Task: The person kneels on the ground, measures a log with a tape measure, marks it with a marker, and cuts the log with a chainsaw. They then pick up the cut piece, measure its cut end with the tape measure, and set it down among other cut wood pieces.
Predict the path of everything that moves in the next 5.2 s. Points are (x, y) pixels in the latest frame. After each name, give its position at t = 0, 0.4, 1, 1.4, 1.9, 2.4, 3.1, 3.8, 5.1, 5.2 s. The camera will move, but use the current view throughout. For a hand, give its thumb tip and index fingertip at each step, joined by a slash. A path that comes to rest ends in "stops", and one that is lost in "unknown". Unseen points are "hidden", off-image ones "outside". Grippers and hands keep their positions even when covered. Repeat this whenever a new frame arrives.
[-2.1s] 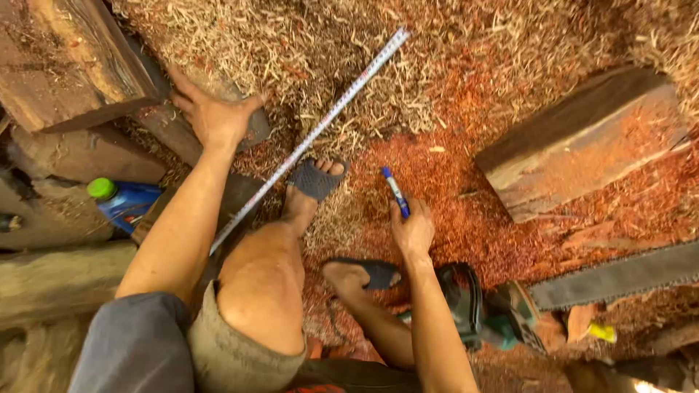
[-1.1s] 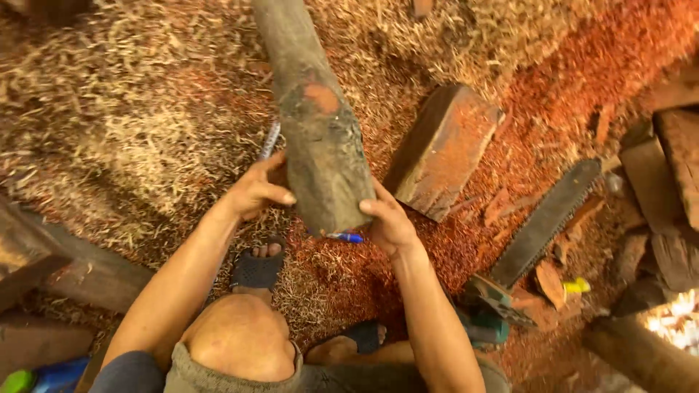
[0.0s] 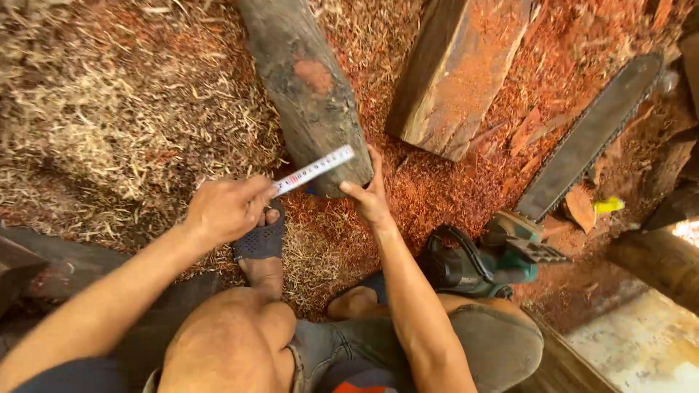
grey-barked log: (306, 93) (304, 110) (311, 110) (296, 115) (247, 106) (233, 105) (241, 123) (247, 124) (568, 228) (589, 173)
white tape measure: (306, 174) (300, 198) (304, 191) (254, 128) (228, 168) (266, 194) (272, 197) (196, 138) outside outside
left hand: (273, 197)/(268, 193) (285, 203)/(284, 200) (291, 190)/(291, 190) (223, 155)/(230, 154) (209, 189)/(208, 187) (246, 206)/(249, 202) (252, 199)/(252, 198) (168, 162)/(166, 155) (254, 44)/(255, 42) outside/(246, 3)
right hand: (343, 186)/(364, 144) (345, 188)/(365, 147) (345, 186)/(366, 147) (321, 195)/(365, 148) (310, 194)/(353, 155) (283, 201)/(331, 160) (284, 204)/(330, 165) (299, 200)/(339, 160) (431, 228)/(625, 228) (485, 206)/(643, 185)

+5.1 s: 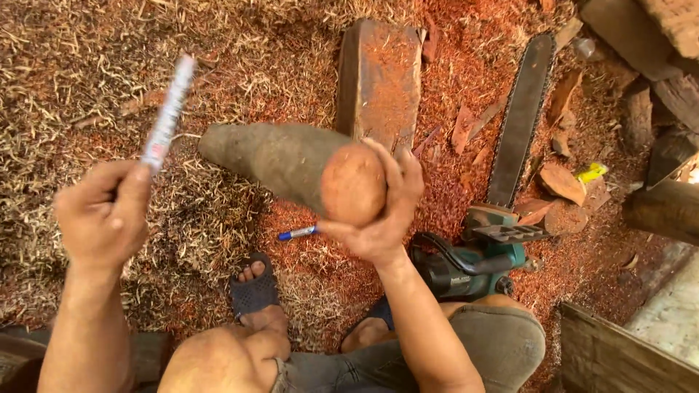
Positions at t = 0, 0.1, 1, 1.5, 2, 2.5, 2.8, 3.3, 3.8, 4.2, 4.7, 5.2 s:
grey-barked log: (295, 166) (305, 136) (302, 151) (153, 245) (130, 263) stops
white tape measure: (164, 126) (133, 95) (188, 128) (9, 266) (222, 250) (136, 296) (134, 303) (151, 306) (153, 304) (153, 303) (50, 343) outside
blue marker: (303, 231) (303, 231) (303, 231) (303, 231) (303, 231) (303, 231) (303, 231) (303, 231) (303, 231) (303, 231) (303, 231) (264, 279)
left hand: (146, 166)/(151, 166) (117, 141)/(127, 147) (214, 160)/(179, 163) (47, 292)/outside (207, 252)/(196, 251) (210, 250)/(198, 256) (207, 256)/(194, 264) (216, 247)/(206, 256) (218, 248)/(207, 257) (218, 251)/(212, 260) (87, 253)/(89, 261) (225, 276)/(212, 265)
right hand: (316, 223)/(397, 155) (338, 189)/(415, 127) (423, 161)/(414, 154) (277, 230)/(275, 215) (288, 228)/(285, 219) (280, 225)/(281, 230) (278, 228)/(282, 233) (280, 229)/(286, 238) (279, 230)/(286, 240) (278, 229)/(285, 239) (279, 232)/(280, 228) (276, 273)/(274, 267)

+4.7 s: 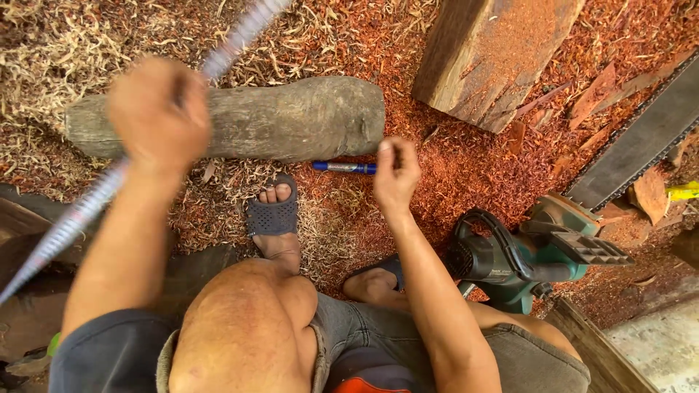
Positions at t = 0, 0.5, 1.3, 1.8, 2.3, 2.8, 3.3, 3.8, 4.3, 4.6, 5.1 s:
white tape measure: (131, 164) (46, 129) (46, 129) (46, 129) (46, 129) (46, 129) (46, 129) (46, 129) (34, 90) (17, 100) outside
blue marker: (345, 167) (339, 186) (417, 165) (354, 154) (361, 144) (349, 153) (349, 166) (365, 141) outside outside outside
left hand: (182, 79)/(183, 91) (320, 180)/(310, 161) (314, 197)/(301, 185) (283, 166)/(265, 162) (277, 157)/(266, 139) (301, 156)/(300, 135) (303, 156)/(309, 145) (323, 145)/(309, 146) outside outside outside
right hand: (384, 147)/(385, 141) (360, 189)/(360, 181) (396, 147)/(402, 164) (331, 140)/(338, 142) (333, 129)/(343, 133) (331, 133)/(341, 139) (333, 137)/(343, 145) (356, 100)/(357, 126) outside (345, 22)/outside (405, 86)/(420, 73)

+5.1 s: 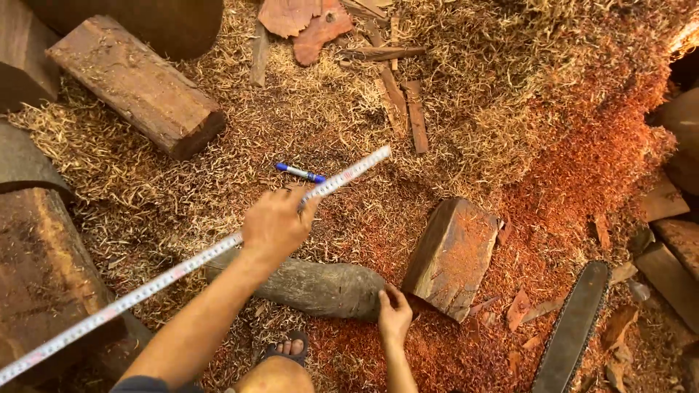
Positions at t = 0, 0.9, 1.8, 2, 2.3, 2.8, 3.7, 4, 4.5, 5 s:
grey-barked log: (300, 286) (300, 286) (300, 286) (300, 286) (300, 286) (300, 286) (300, 286) (300, 286) (364, 272) (534, 291)
white tape measure: (197, 262) (227, 221) (227, 254) (222, 256) (226, 274) (237, 293) (242, 294) (269, 195) (307, 188) (307, 188)
left hand: (316, 200)/(299, 191) (342, 256)/(331, 256) (329, 269)/(318, 265) (326, 274)/(315, 270) (321, 283)/(309, 277) (318, 290)/(305, 286) (316, 292)/(305, 287) (256, 210)/(249, 206) (302, 300)/(327, 253) (469, 301)/(498, 267)
right hand: (381, 293)/(388, 287) (395, 282)/(398, 276) (398, 282)/(398, 280) (391, 289)/(393, 285) (389, 295)/(391, 295) (384, 301)/(382, 304) (392, 307)/(380, 307) (393, 305)/(383, 308) (395, 301)/(397, 300) (549, 351)/(544, 356)

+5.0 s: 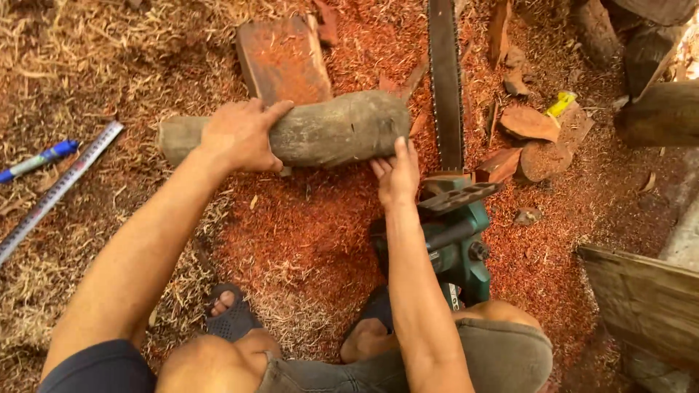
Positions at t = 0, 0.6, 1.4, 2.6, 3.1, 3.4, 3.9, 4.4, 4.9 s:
grey-barked log: (286, 134) (315, 106) (293, 190) (256, 237) stops
green electric chainsaw: (448, 191) (448, 191) (448, 191) (469, 273) (451, 273) stops
left hand: (284, 175)/(286, 104) (303, 145)/(302, 82) (300, 229)/(276, 170) (388, 263)/(401, 238) (322, 293)/(298, 259) (312, 277)/(266, 264) (254, 319)/(227, 309) (13, 317)/(5, 306) (230, 347)/(207, 344)
right hand: (401, 136)/(411, 135) (382, 156)/(393, 143) (415, 335)/(419, 313) (487, 301)/(473, 295) (385, 282)/(415, 280) (367, 288)/(383, 295) (279, 328)/(286, 336) (84, 320)/(127, 269) (277, 285)/(318, 276)

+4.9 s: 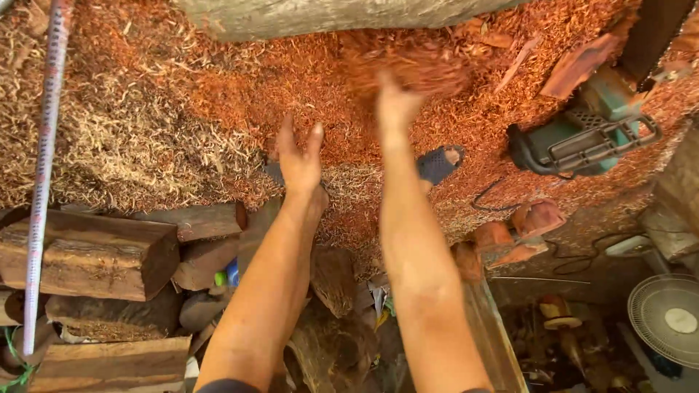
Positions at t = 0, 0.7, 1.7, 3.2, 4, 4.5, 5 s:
grey-barked log: (339, 13) (339, 13) outside outside outside outside outside
green electric chainsaw: (598, 115) (598, 115) (598, 115) (631, 97) (605, 140) (685, 194) (551, 125)
left hand: (316, 128)/(286, 115) (312, 138)/(349, 142) (363, 15)/outside (240, 251)/(195, 236) (424, 3)/outside outside (561, 161)/(509, 116)
right hand: (382, 66)/(433, 67) (434, 133)/(459, 141) (319, 83)/(338, 55) (602, 138)/(603, 139) (587, 168)/(582, 156) (533, 206)/(524, 188) (501, 241)/(503, 234)

